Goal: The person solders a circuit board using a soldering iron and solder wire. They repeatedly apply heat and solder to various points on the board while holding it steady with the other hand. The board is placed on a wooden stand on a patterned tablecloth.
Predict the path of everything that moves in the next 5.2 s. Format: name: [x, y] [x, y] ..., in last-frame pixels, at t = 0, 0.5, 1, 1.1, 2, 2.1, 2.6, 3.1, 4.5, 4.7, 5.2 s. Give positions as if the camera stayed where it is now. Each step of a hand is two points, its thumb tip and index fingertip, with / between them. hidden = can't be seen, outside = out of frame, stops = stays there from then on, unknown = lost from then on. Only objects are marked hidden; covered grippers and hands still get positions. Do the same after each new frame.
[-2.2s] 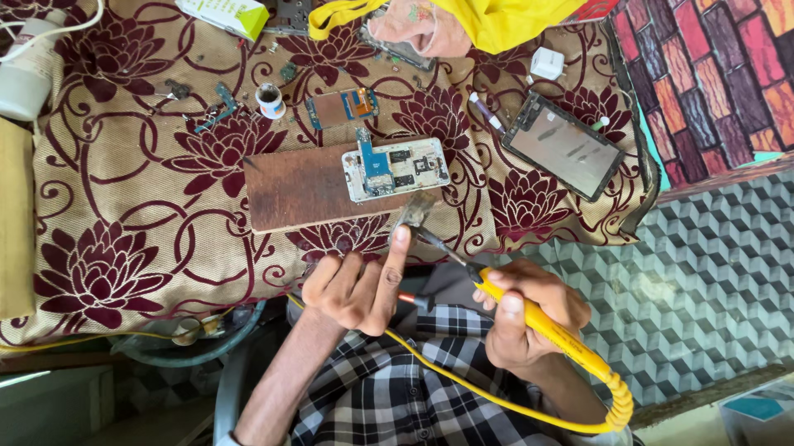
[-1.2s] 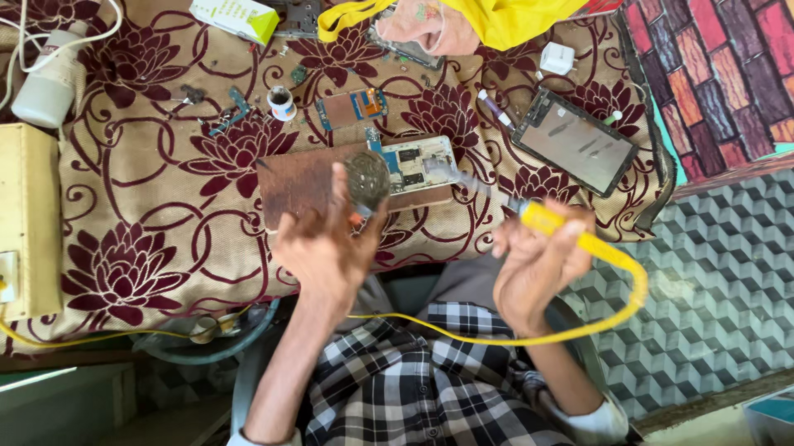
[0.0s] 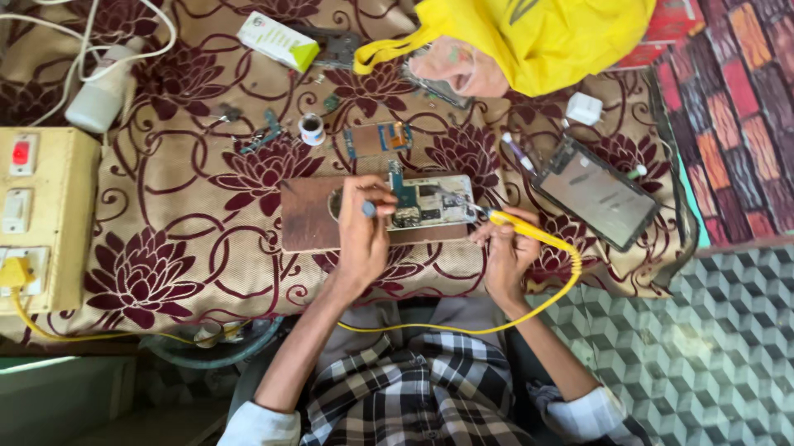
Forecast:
yellow soldering iron: [515, 224] [520, 231] [504, 236] [503, 235] [505, 230] [509, 230] [506, 231] [511, 230] [496, 217] [502, 215] [505, 216]
orange screwdriver with grey cap: [370, 208] [349, 204] [364, 215] [365, 214] [373, 212] [363, 214] [370, 213] [375, 217] [383, 227] stops
left hand: [377, 205]/[386, 196] [356, 201]/[368, 194] [373, 213]/[378, 209] [372, 210]/[377, 208] [377, 211]/[381, 210] [368, 208]/[377, 208] [378, 207]/[381, 207] [379, 216]/[388, 211] [384, 226]/[393, 220] stops
right hand: [505, 222]/[503, 211] [524, 223]/[511, 220] [495, 235]/[490, 228] [492, 235]/[490, 228] [493, 222]/[490, 223] [494, 222]/[490, 223] [493, 221]/[489, 223] [504, 222]/[495, 222] [472, 206]/[482, 218] [480, 202]/[487, 215] [482, 201]/[488, 219]

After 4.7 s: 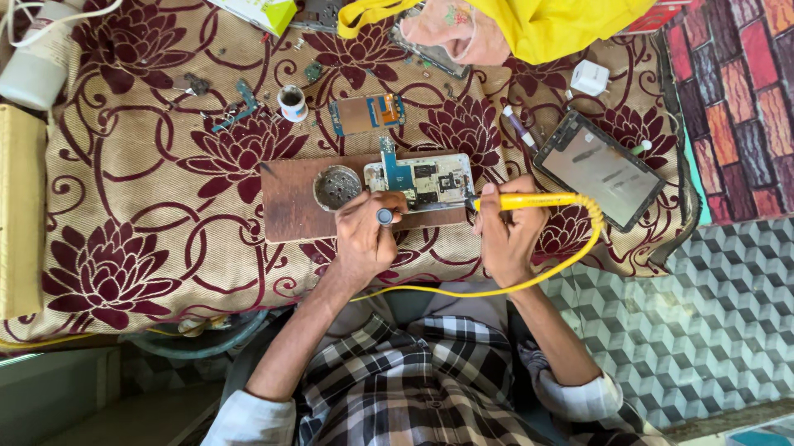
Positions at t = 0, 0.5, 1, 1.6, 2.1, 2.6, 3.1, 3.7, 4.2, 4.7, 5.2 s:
yellow soldering iron: [511, 201] [514, 202] [515, 185] [517, 185] [514, 158] [515, 160] [520, 182] [528, 208] [524, 210] [517, 206] [519, 204]
orange screwdriver with grey cap: [385, 216] [387, 216] [391, 217] [396, 219] [403, 220] [404, 219] [401, 218] [393, 213] [394, 214] [398, 215] [401, 215]
left hand: [383, 215]/[394, 212] [384, 210]/[396, 212] [383, 217]/[398, 211] [386, 218]/[399, 213] [390, 220]/[404, 210] [391, 220]/[404, 209] [393, 215]/[400, 210] [391, 204]/[399, 204] [389, 205]/[400, 205] [393, 207]/[399, 203] [397, 203]/[400, 203]
right hand: [487, 187]/[495, 201] [489, 186]/[496, 205] [493, 173]/[500, 193] [495, 173]/[500, 196] [485, 153]/[494, 166] [487, 150]/[497, 175] [500, 173]/[503, 194] [518, 192]/[516, 207] [511, 195]/[510, 207] [503, 189]/[505, 204] [503, 188]/[506, 203]

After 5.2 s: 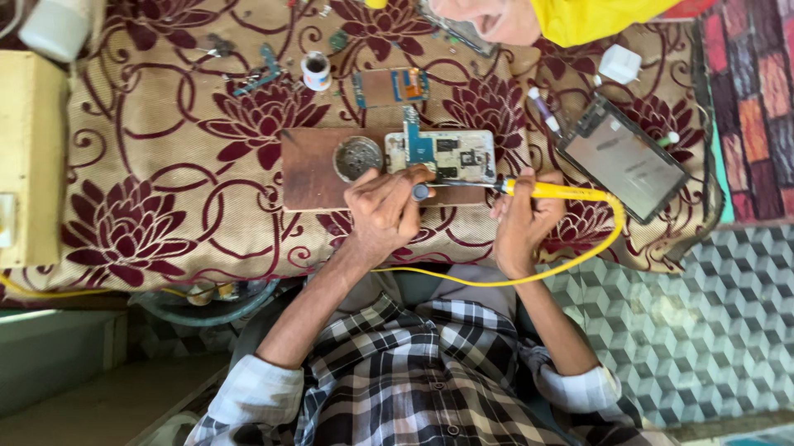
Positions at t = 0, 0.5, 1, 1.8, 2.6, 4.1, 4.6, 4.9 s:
orange screwdriver with grey cap: [421, 191] [420, 186] [410, 180] stops
right hand: [525, 172]/[527, 188] [524, 176]/[521, 192] [535, 180]/[527, 192] [535, 177]/[526, 192] [523, 176]/[519, 189] [528, 178]/[520, 193] [520, 181]/[518, 192] [513, 182]/[511, 187]

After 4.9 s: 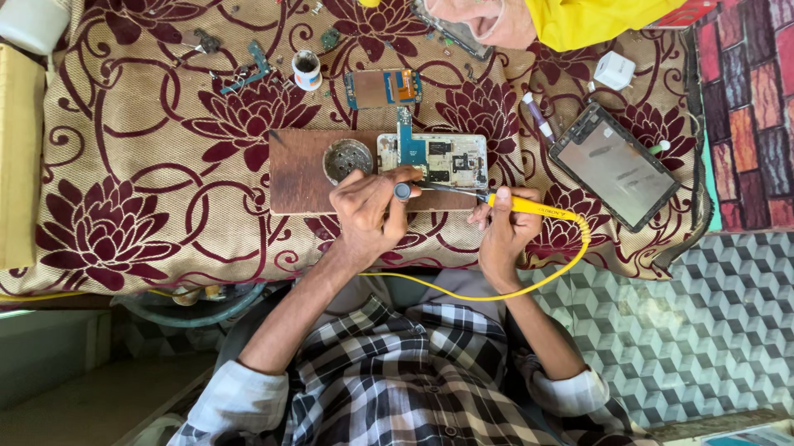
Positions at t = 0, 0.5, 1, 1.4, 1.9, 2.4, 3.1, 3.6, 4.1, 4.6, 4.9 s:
yellow soldering iron: [521, 206] [517, 194] [513, 212] [521, 206] [508, 218] [517, 202] [515, 146] [485, 129] [554, 185] [530, 210] [527, 208]
left hand: [402, 178]/[414, 173] [405, 179]/[411, 173] [403, 178]/[409, 172] [403, 177]/[410, 171] [403, 178]/[411, 171] [401, 180]/[410, 172] [405, 180]/[410, 176] [403, 185]/[405, 188] stops
right hand: [504, 191]/[502, 196] [495, 179]/[501, 190] [488, 197]/[498, 202] [504, 190]/[506, 201] [488, 199]/[494, 207] [500, 186]/[502, 197] [481, 141]/[493, 153] [451, 136]/[469, 140] [533, 167]/[539, 174] [520, 194]/[513, 202] [514, 193]/[511, 203]

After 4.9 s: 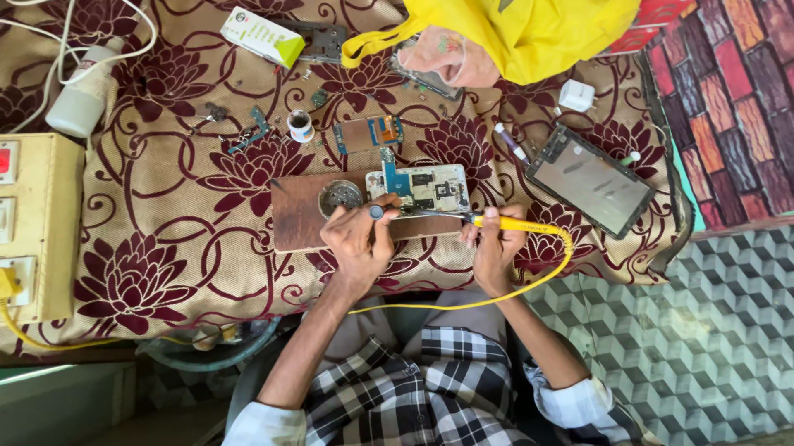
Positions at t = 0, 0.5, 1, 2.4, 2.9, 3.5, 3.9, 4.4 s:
yellow soldering iron: [506, 223] [506, 223] [503, 225] [498, 192] [485, 166] [511, 220] [507, 219] [504, 200]
right hand: [492, 211]/[492, 220] [494, 210]/[491, 218] [489, 212]/[489, 223] [476, 181]/[480, 194] [462, 162]/[472, 178] [502, 206]/[498, 217] [495, 205]/[494, 218] [493, 187]/[493, 204]

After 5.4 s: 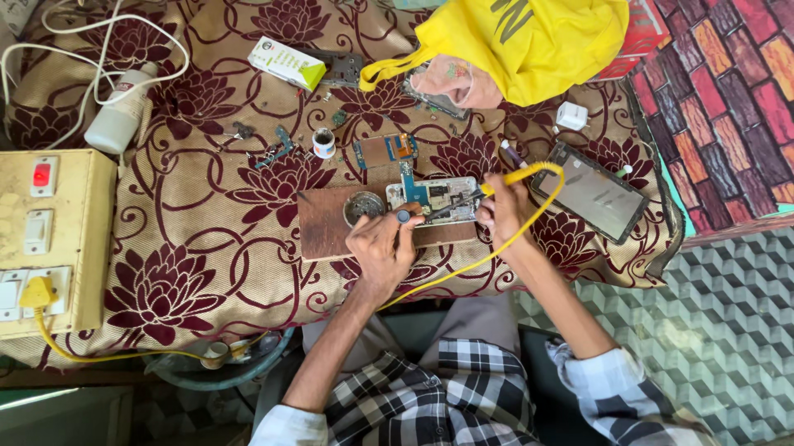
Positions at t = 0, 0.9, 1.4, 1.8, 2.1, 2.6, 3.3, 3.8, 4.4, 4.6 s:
yellow soldering iron: [502, 182] [520, 222] [514, 222] [512, 220] [513, 220] [511, 224] [503, 224] stops
orange screwdriver with grey cap: [403, 216] [384, 218] [390, 213] [388, 217] [387, 211] [384, 207] [383, 211] stops
left hand: [411, 212]/[413, 210] [385, 217]/[395, 212] [391, 216]/[399, 211] [390, 219]/[395, 214] [388, 214]/[398, 208] [386, 214]/[399, 205] [387, 213]/[396, 208] [388, 213]/[401, 207] stops
right hand: [487, 177]/[490, 183] [512, 211]/[505, 215] [502, 211]/[499, 218] [501, 209]/[500, 218] [502, 210]/[501, 220] [498, 218]/[494, 217] [485, 216]/[484, 219] stops

